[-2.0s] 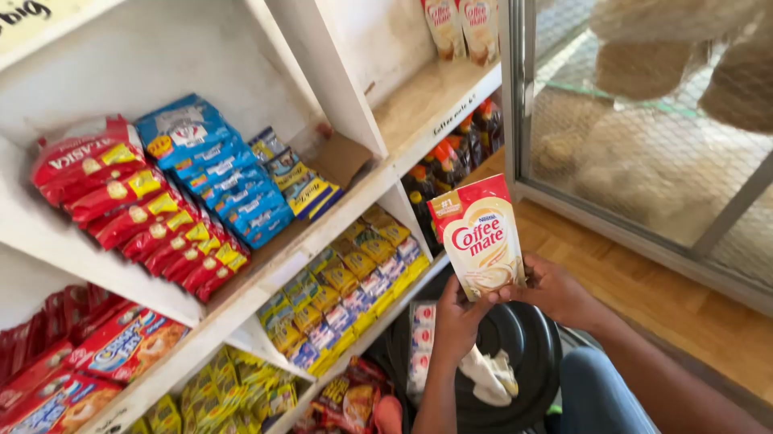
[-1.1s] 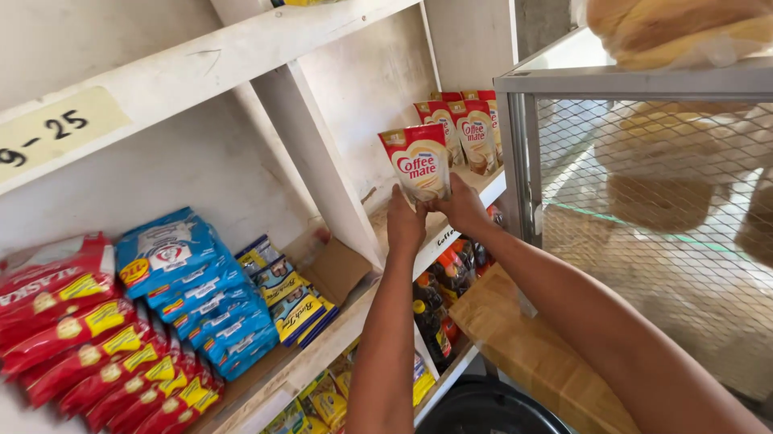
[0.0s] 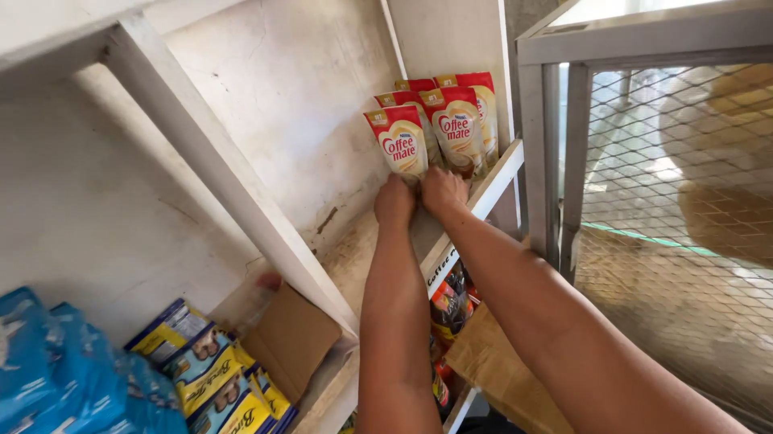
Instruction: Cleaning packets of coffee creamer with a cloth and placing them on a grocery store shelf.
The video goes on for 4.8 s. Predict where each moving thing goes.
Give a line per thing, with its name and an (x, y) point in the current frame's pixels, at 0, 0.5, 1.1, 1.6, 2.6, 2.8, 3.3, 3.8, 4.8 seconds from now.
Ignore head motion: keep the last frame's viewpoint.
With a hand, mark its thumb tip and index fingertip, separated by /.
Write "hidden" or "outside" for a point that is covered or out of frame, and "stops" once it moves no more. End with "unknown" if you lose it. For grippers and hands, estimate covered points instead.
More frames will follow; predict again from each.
left hand: (411, 180)/(399, 180) (412, 181)/(408, 180) (417, 201)/(413, 175) (425, 201)/(412, 173) (415, 203)/(411, 172) (415, 201)/(411, 173) (419, 191)/(409, 172) (426, 198)/(410, 175) (399, 193)/(395, 191)
right hand: (427, 178)/(432, 177) (422, 172)/(428, 171) (426, 168)/(427, 168) (425, 172)/(427, 170) (426, 168)/(436, 160) (425, 169)/(437, 160) (419, 174)/(425, 171) (409, 173)/(422, 170) (409, 185)/(401, 178)

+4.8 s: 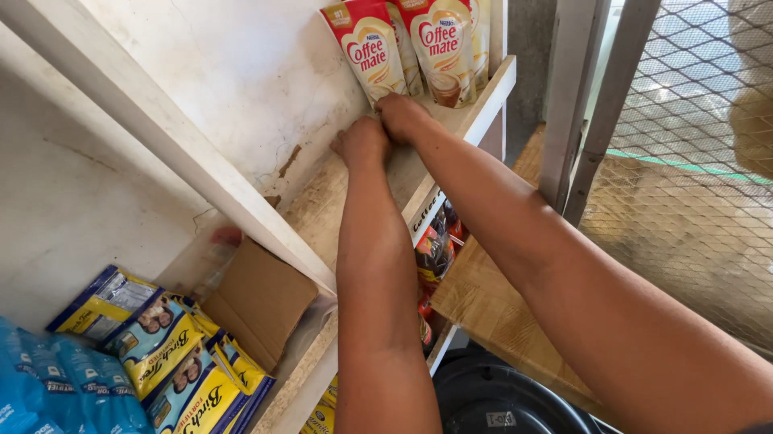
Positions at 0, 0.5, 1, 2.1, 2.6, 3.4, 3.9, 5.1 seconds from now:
left hand: (376, 132)/(372, 129) (368, 126)/(367, 129) (379, 121)/(376, 104) outside outside outside outside outside
right hand: (387, 122)/(378, 114) (380, 117)/(383, 117) (461, 285)/(448, 272) outside outside outside outside outside

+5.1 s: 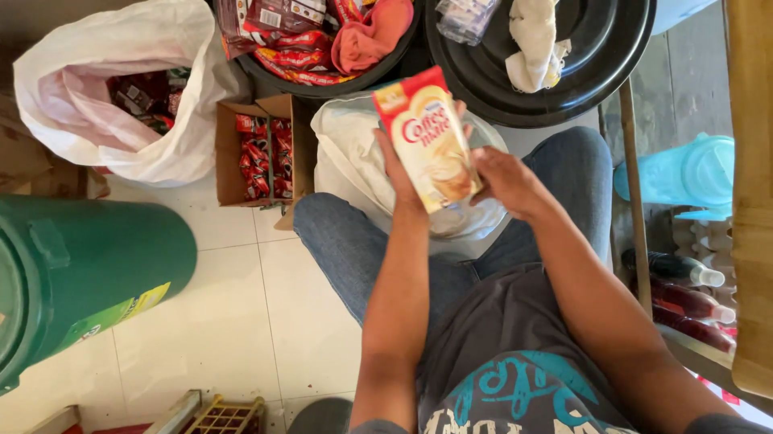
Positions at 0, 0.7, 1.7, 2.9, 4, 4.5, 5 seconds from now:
red and cream Coffee mate pouch: (428, 140) (407, 140) (400, 130) (403, 113) (416, 114) (411, 126) (408, 117)
white cleaning cloth: (535, 42) (535, 42) (535, 42) (473, 85) (404, 131) (396, 164) (388, 165)
left hand: (372, 124)/(439, 93) (377, 133)/(397, 125) (358, 133)/(389, 111) (363, 113)/(400, 89) (380, 125)/(408, 103) (379, 123)/(406, 104) (371, 115)/(415, 93)
right hand: (483, 147)/(470, 156) (432, 185)/(428, 165) (430, 188)/(424, 154) (473, 111)/(490, 60) (398, 173)/(377, 137) (397, 197)/(380, 156) (398, 208)/(374, 170)

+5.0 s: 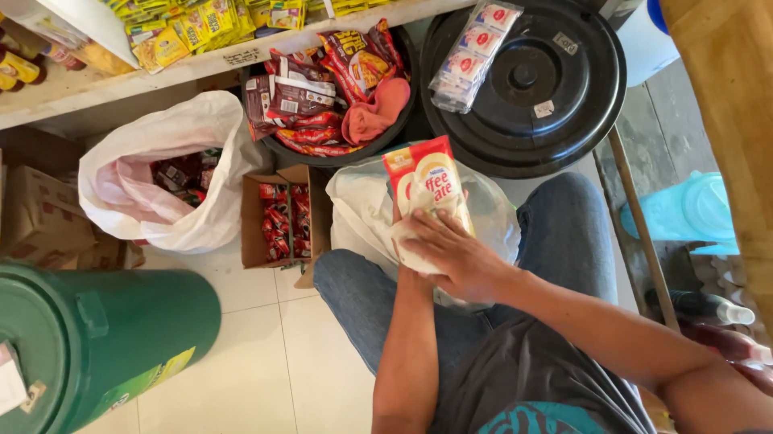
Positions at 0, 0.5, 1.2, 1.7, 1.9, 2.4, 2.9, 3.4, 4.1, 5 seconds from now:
red and cream Coffee mate pouch: (429, 193) (422, 195) (434, 222) (444, 220) (443, 230) (446, 229) (443, 227) (438, 235) (424, 211) (476, 216)
white cleaning cloth: (418, 245) (468, 219) (432, 237) (447, 231) (439, 199) (458, 183) (452, 190) (452, 196) (423, 237) (516, 251)
left hand: (396, 194)/(432, 173) (377, 199)/(419, 176) (403, 199)/(440, 180) (417, 198)/(455, 169) (419, 200)/(444, 179) (423, 199)/(440, 178) (419, 200)/(439, 180) (407, 206)/(433, 182) (417, 200)/(440, 179) (427, 202)/(457, 189)
right hand: (428, 276)/(403, 243) (468, 193)/(468, 178) (441, 264)/(444, 233) (450, 243)/(460, 198) (432, 218)/(436, 183) (458, 174)/(469, 142) (445, 195)/(445, 159) (437, 215)/(435, 179) (419, 273)/(411, 237) (495, 195)/(485, 186)

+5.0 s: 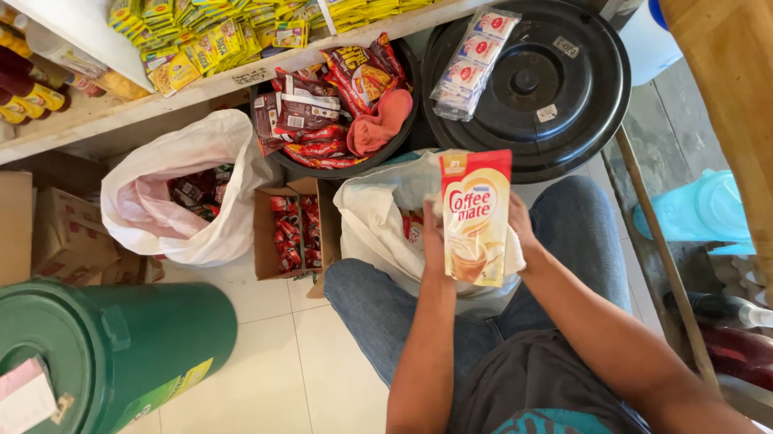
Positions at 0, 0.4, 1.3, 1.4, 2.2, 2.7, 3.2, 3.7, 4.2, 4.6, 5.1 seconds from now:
red and cream Coffee mate pouch: (475, 217) (446, 206) (457, 232) (440, 239) (469, 258) (479, 256) (434, 213) (431, 212) (406, 210) (399, 208) (392, 207)
white cleaning cloth: (513, 251) (520, 177) (456, 179) (434, 206) (438, 208) (450, 192) (443, 213) (444, 212) (455, 212) (468, 227) (432, 240)
left hand: (425, 204)/(455, 191) (390, 206)/(449, 173) (429, 212)/(452, 195) (417, 197)/(442, 173) (444, 204)/(487, 193) (450, 212)/(483, 207) (416, 200)/(442, 183) (429, 200)/(457, 184) (371, 203)/(406, 176) (373, 204)/(394, 173) (366, 208)/(388, 174)
right hand: (493, 196)/(483, 187) (522, 173)/(524, 159) (451, 191)/(470, 149) (433, 233)/(435, 192) (425, 198)/(427, 174) (430, 167)/(442, 157) (437, 225)/(435, 194) (438, 206)/(434, 167) (448, 221)/(458, 190) (459, 213)/(464, 198) (442, 264)/(433, 233)

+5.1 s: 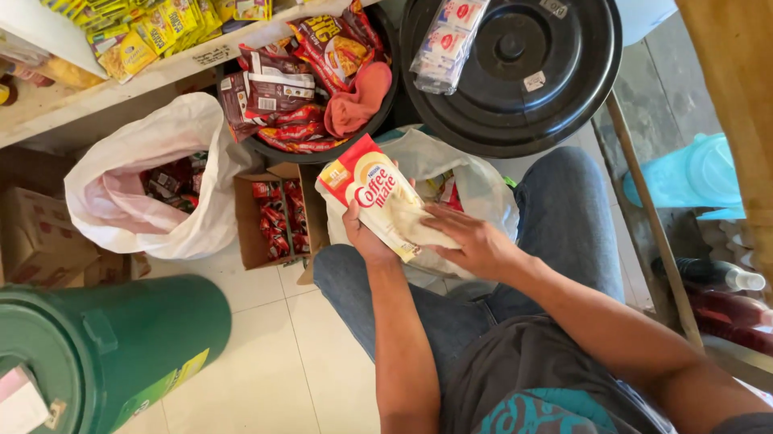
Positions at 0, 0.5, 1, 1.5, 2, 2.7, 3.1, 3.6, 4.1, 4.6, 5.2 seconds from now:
red and cream Coffee mate pouch: (378, 197) (389, 201) (440, 202) (518, 108) outside outside outside outside outside outside outside
white cleaning cloth: (423, 227) (453, 191) (466, 210) (480, 230) (480, 230) hidden hidden hidden hidden hidden hidden
left hand: (351, 200)/(371, 162) (358, 208)/(384, 161) (400, 193)/(422, 186) (509, 159)/(509, 138) outside outside outside outside outside outside outside
right hand: (434, 252)/(422, 220) (452, 202)/(460, 177) (470, 190)/(468, 193) (577, 98)/(568, 102) (683, 2)/outside outside outside outside outside outside outside

